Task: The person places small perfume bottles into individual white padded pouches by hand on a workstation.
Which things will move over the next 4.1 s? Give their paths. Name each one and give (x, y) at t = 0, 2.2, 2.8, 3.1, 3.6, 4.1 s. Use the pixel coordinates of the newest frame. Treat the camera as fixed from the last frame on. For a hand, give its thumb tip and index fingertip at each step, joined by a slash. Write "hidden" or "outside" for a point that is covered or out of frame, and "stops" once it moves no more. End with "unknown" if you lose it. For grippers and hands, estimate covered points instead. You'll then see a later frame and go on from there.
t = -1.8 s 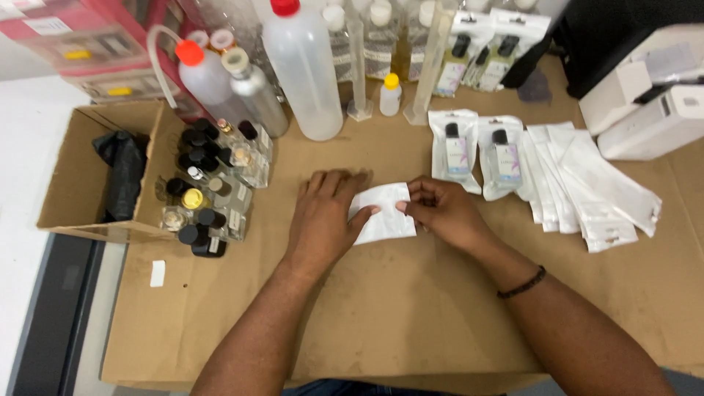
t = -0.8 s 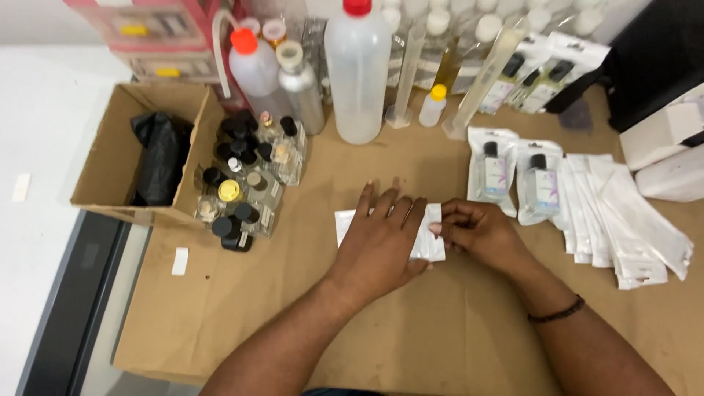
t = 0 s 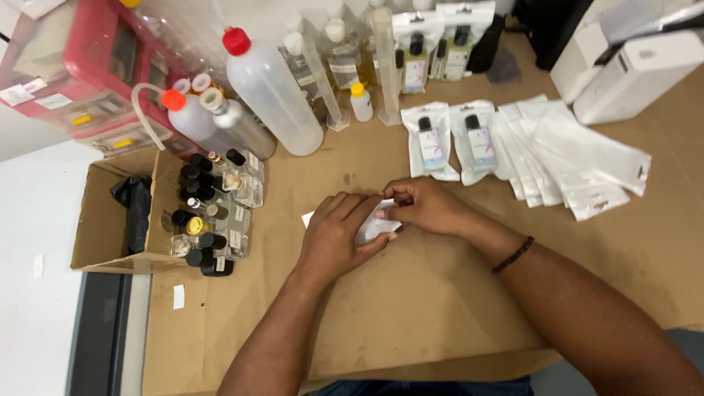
white pouch: (357, 222) (344, 212) (347, 213) (343, 212) (327, 232) (332, 227)
gold-topped glass perfume bottle: (246, 189) (246, 189) (246, 189) (246, 189) (246, 189) (280, 188)
left hand: (392, 232)/(384, 197) (378, 218)/(365, 181) (388, 215)/(362, 179) (377, 221)/(364, 190) (389, 211)/(377, 192) (393, 213)/(384, 208)

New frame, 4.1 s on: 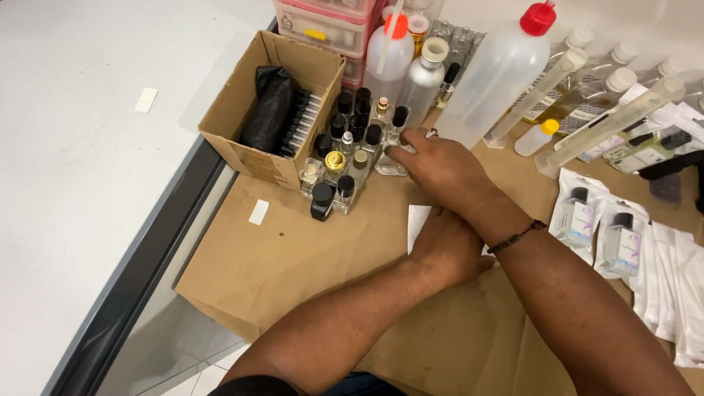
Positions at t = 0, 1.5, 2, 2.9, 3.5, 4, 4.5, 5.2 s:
white pouch: (418, 228) (468, 211) (471, 229) (472, 238) (473, 250) (476, 263) (476, 268) (469, 255)
gold-topped glass perfume bottle: (392, 161) (574, 223) (554, 232) (537, 238) (523, 230) (527, 230) (530, 235) (492, 249)
left hand: (496, 254)/(482, 242) (501, 236)/(492, 182) (503, 260)/(516, 211) (508, 262)/(512, 216) (508, 262)/(504, 210) (521, 250)/(516, 232) (514, 251)/(509, 229) (510, 242)/(505, 218)
right hand: (411, 164)/(397, 153) (540, 227)/(596, 194) (532, 234)/(568, 194) (517, 241)/(538, 207) (517, 235)/(543, 199) (520, 227)/(538, 196) (507, 249)/(530, 195) (505, 240)/(503, 224)

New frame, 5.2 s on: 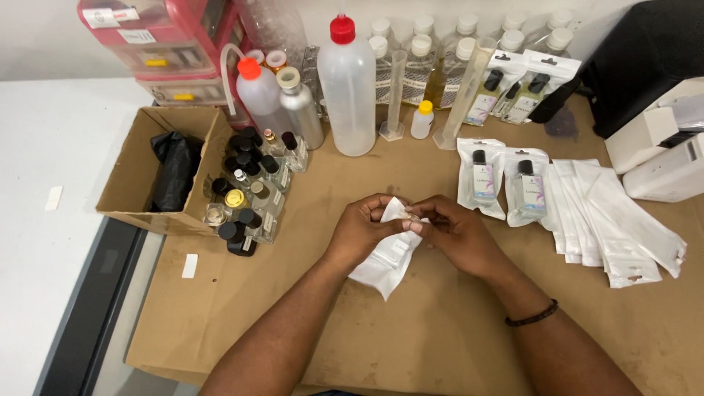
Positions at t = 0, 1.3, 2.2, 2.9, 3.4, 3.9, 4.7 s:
white pouch: (387, 249) (401, 228) (403, 229) (418, 217) (416, 228) (420, 221) (446, 158)
gold-topped glass perfume bottle: (394, 239) (400, 226) (400, 224) (423, 214) (409, 235) (416, 226) (445, 163)
left hand: (414, 226)/(409, 206) (418, 245)/(408, 189) (422, 242)/(406, 179) (410, 233)/(412, 211) (418, 245)/(415, 232) (418, 245)/(417, 226) (404, 226)/(402, 187)
right hand: (412, 226)/(410, 212) (415, 231)/(414, 205) (419, 219)/(418, 203) (446, 197)/(448, 185) (427, 229)/(430, 224) (444, 199)/(452, 189) (447, 186)/(471, 151)

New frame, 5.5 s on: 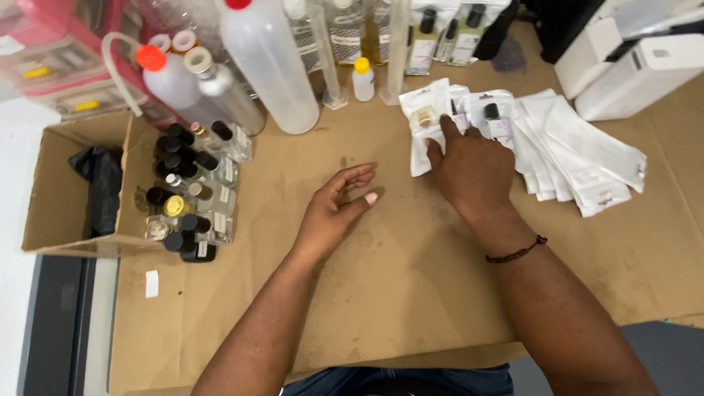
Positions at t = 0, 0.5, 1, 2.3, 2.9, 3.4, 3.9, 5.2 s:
white pouch: (427, 126) (426, 141) stops
white pouch: (594, 147) (594, 147) (594, 147) (565, 141) (324, 226) (335, 259) (340, 241) (311, 235)
left hand: (376, 198)/(369, 165) (376, 200)/(371, 170) (378, 204)/(375, 174) (373, 201)/(375, 180) (325, 184)/(341, 157) (374, 233)/(371, 173) (367, 230)/(361, 172) (372, 213)/(349, 174)
right hand: (432, 142)/(447, 120) (399, 161)/(419, 118) (427, 151)/(445, 111) (597, 146)/(589, 119) (357, 258)/(347, 239) (360, 234)/(360, 216) (377, 226)/(389, 226) (270, 203)/(270, 189)

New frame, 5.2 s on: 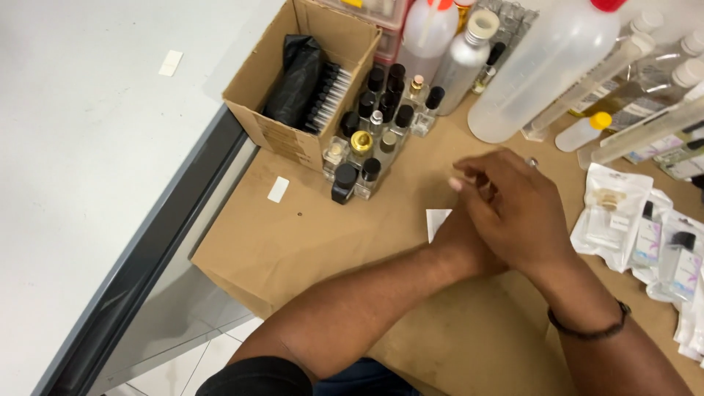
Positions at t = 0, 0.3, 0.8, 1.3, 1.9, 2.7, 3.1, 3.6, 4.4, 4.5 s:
white pouch: (440, 225) (446, 234) (473, 241) (463, 239) (485, 234) stops
square glass perfume bottle with black sprayer: (427, 116) (427, 116) (427, 116) (444, 138) (557, 181) (584, 254) (624, 264) (619, 265) (625, 240) (618, 235)
black bottle cap: (435, 98) (435, 98) (435, 98) (453, 127) (602, 173) (499, 182) (501, 169) (499, 155) (482, 170) (501, 172)
left hand: (514, 244)/(515, 196) (522, 250)/(516, 245) (520, 259)/(509, 232) (519, 250)/(501, 237) (528, 274)/(524, 205) (515, 185)/(520, 179) (490, 173)/(503, 180) (464, 144)/(507, 133) (492, 183)/(508, 151) (521, 194)/(527, 159)
right hand: (458, 181)/(458, 167) (440, 129)/(435, 121) (477, 117)/(468, 103) (456, 153)/(457, 115) (557, 186)/(579, 160) (539, 248)/(551, 233) (658, 230)/(586, 223) (626, 233)/(587, 235) (582, 235)/(628, 199) (575, 236)/(613, 203)

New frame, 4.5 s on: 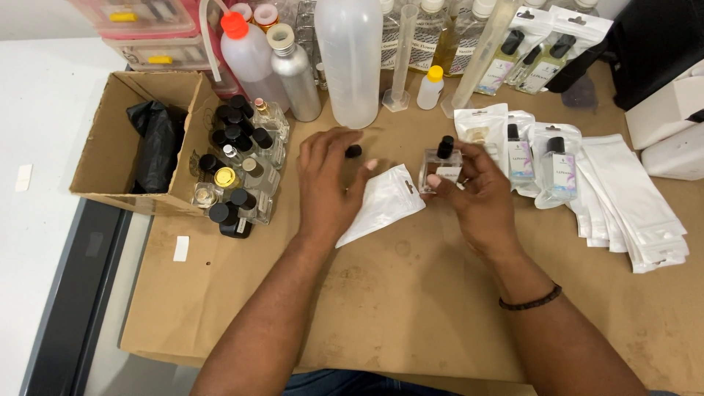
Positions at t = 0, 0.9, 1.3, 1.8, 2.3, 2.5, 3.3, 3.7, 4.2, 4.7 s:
white pouch: (381, 205) (381, 205) (381, 205) (381, 205) (381, 205) (381, 205) (378, 202) (373, 191) (384, 194) (384, 198)
square glass perfume bottle with black sprayer: (441, 169) (365, 193) (375, 198) (481, 188) (434, 194) (436, 200) (480, 176) (467, 173) (442, 180) (417, 194)
black bottle cap: (353, 151) (366, 141) (366, 141) (366, 141) (387, 149) (398, 152) (485, 150) (495, 147) (473, 168) (451, 184)
left hand: (371, 164)/(361, 133) (361, 168)/(378, 186) (381, 173)/(387, 186) (388, 170)/(389, 171) (377, 148)/(373, 139) (395, 153)/(390, 135) (428, 221)/(405, 158) (415, 209)/(401, 161) (422, 216)/(412, 162) (420, 221)/(419, 170)
right hand: (429, 182)/(447, 140) (585, 178)/(581, 125) (543, 179)/(531, 136) (438, 188)/(456, 163) (422, 200)/(429, 154) (424, 207)/(432, 138) (467, 177)/(485, 132) (470, 162)/(505, 129) (448, 174)/(478, 153) (424, 198)/(429, 168)

